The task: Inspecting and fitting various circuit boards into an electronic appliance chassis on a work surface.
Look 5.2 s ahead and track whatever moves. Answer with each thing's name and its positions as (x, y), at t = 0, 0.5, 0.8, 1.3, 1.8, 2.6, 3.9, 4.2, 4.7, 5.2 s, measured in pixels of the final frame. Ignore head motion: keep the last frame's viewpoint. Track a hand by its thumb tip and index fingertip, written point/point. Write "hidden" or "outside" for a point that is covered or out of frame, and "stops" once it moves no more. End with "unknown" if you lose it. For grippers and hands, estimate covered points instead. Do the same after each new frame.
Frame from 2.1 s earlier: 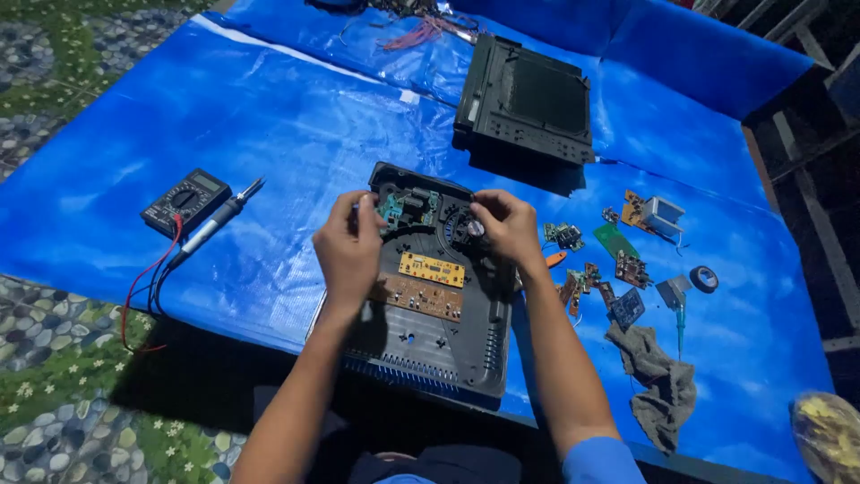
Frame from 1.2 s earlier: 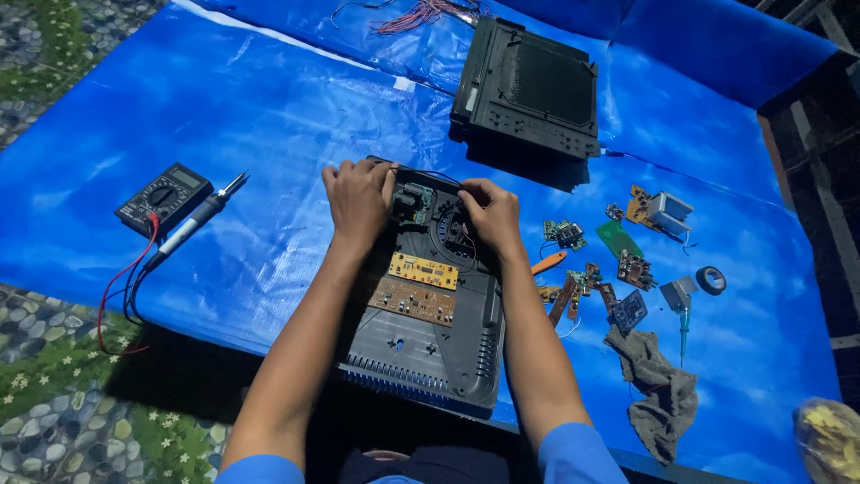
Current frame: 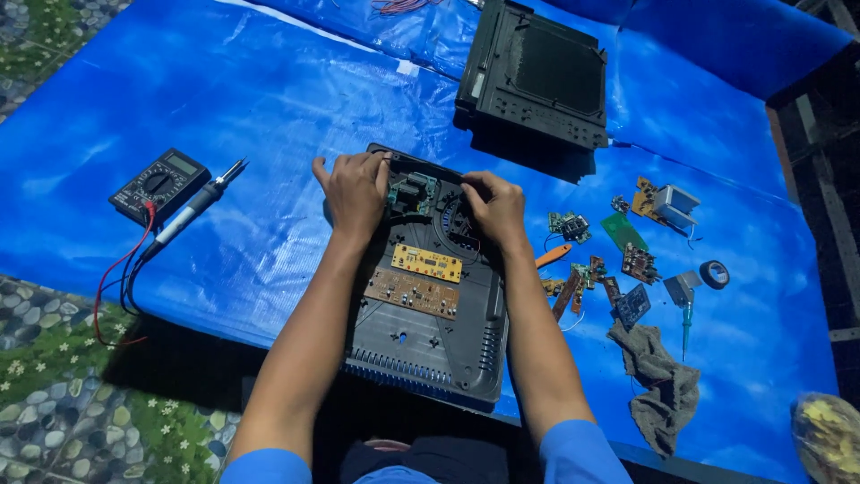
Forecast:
left hand: (383, 158)/(381, 161) (385, 158)/(383, 160) (384, 158)/(384, 158) (385, 159)/(386, 159) (387, 159)/(388, 157) (388, 159)/(388, 157) (405, 182)/(402, 179) (404, 181)/(400, 182) stops
right hand: (465, 187)/(463, 180) (464, 187)/(463, 179) (465, 186)/(465, 179) (464, 185)/(465, 178) (462, 186)/(463, 180) (461, 191)/(459, 184) (426, 165)/(427, 165) (428, 168)/(428, 168) (428, 171)/(429, 173) (425, 178)/(426, 177)

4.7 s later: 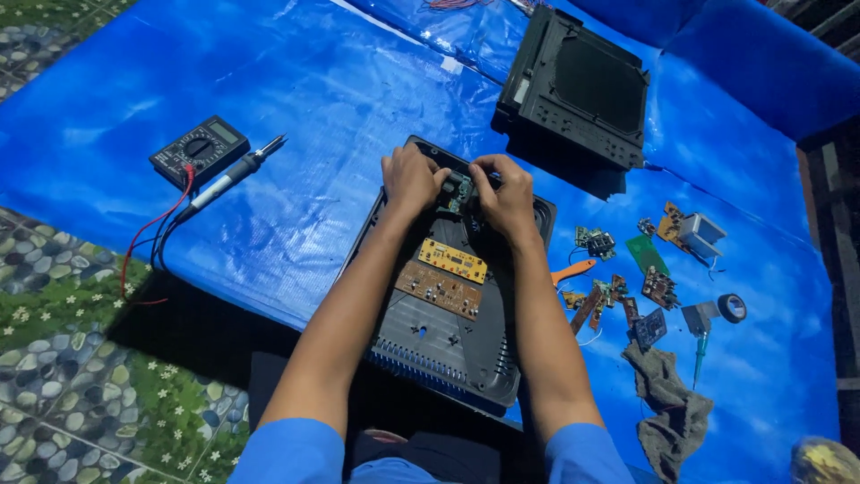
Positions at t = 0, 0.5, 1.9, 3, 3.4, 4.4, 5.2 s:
teal irregular circuit board: (454, 195) (452, 194) (444, 194) (445, 195) (444, 193) (423, 191) (427, 170)
left hand: (444, 172)/(435, 174) (441, 167)/(434, 171) (441, 169)/(426, 178) (438, 168)/(425, 176) (439, 166)/(429, 175) (402, 136)/(398, 148) (279, 254)/(301, 256)
right hand: (473, 167)/(473, 168) (468, 173)/(469, 172) (457, 182)/(453, 178) (459, 184)/(457, 179) (455, 174)/(451, 178) (456, 187)/(450, 176) (594, 207)/(605, 188)

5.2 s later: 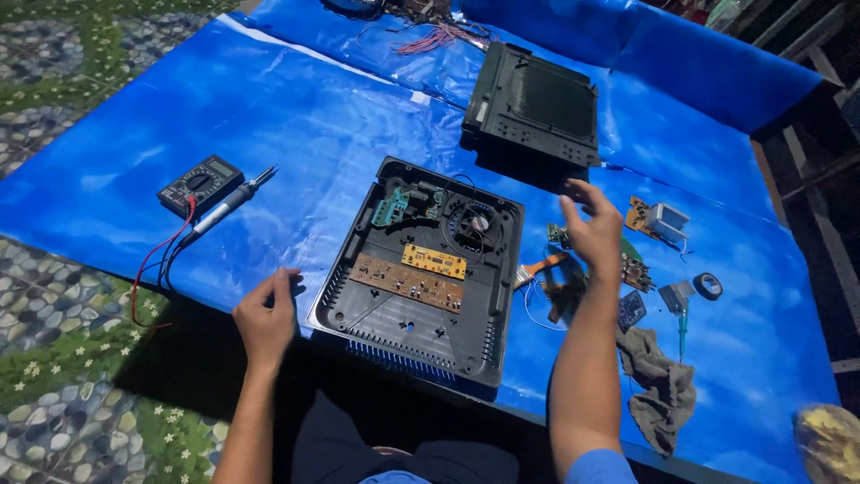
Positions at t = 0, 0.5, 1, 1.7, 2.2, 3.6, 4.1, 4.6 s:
black cooling fan with wire: (473, 223) (473, 223) (473, 223) (477, 199) (480, 209) (490, 210) stops
left hand: (281, 270)/(301, 272) (284, 261)/(300, 268) (274, 232)/(310, 243) (326, 256)/(339, 253) (325, 256)/(339, 250) (335, 264)/(340, 252) (330, 272)/(333, 258) (330, 273)/(331, 260)
right hand: (563, 199)/(569, 181) (593, 192)/(600, 177) (493, 164)/(499, 149) (475, 172)/(474, 173) (462, 193)/(463, 190) (645, 176)/(650, 157) (581, 241)/(600, 220) (604, 224)/(610, 201)

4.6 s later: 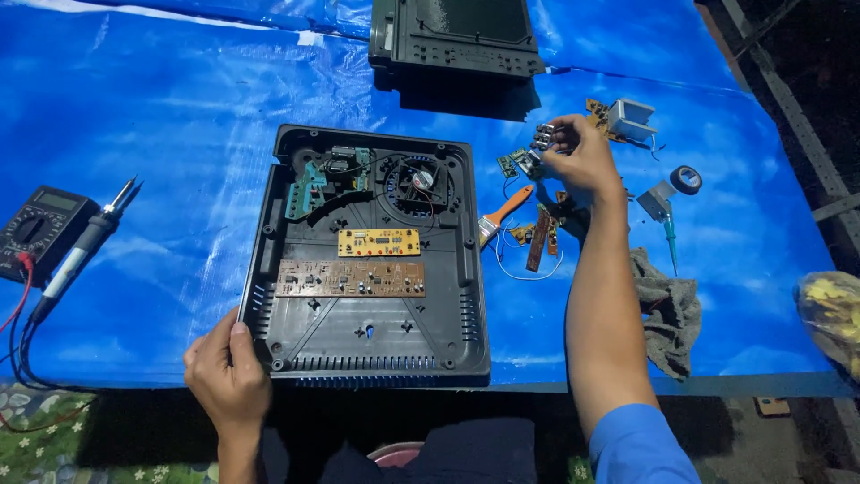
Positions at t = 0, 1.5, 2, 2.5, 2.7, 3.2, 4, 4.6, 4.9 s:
right hand: (548, 155)/(550, 127) (545, 169)/(555, 143) (498, 171)/(500, 140) (387, 246)/(387, 228) (389, 246)/(392, 234) (386, 250)/(392, 238) (383, 260)/(397, 236) (488, 162)/(496, 142) (530, 173)/(547, 151)

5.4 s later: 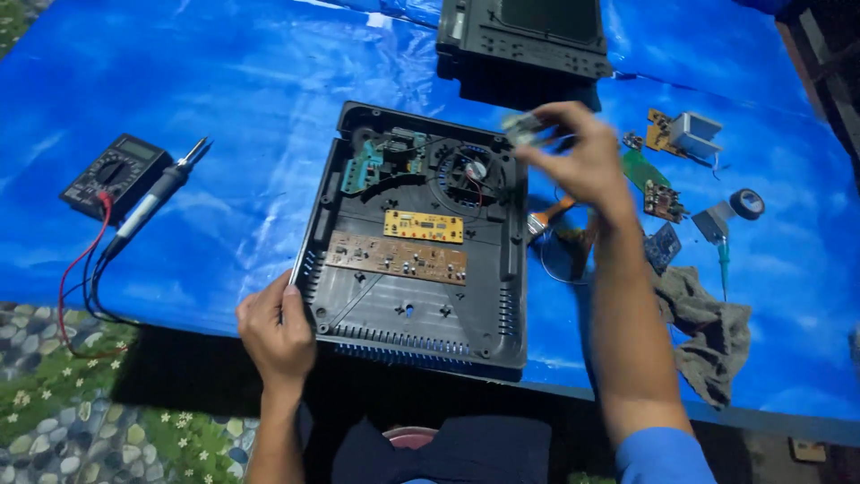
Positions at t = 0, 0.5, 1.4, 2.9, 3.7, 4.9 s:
yellow rectangular circuit board: (423, 227) hidden hidden hidden hidden (401, 224)
small green board with silver component: (524, 130) (356, 211) stops
right hand: (514, 152)/(533, 115) (364, 229)/(364, 189) (373, 221)/(378, 198) (368, 221)/(374, 201) (366, 220)/(378, 209) (407, 240)/(409, 224)

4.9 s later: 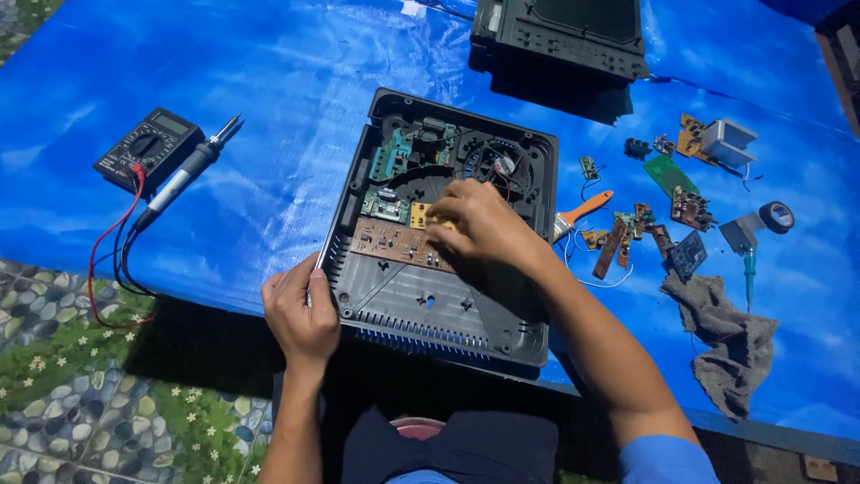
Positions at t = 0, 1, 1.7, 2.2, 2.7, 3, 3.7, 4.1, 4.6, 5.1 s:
yellow rectangular circuit board: (427, 216) (430, 217) (411, 208) stops
right hand: (433, 232)/(435, 217) (437, 222)/(438, 209) (386, 218)/(387, 178) (385, 215)/(386, 184) (386, 217)/(384, 186) (387, 215)/(384, 183) (558, 167)/(558, 139) (658, 205)/(672, 186) (584, 186)/(599, 167) (623, 183)/(621, 176)

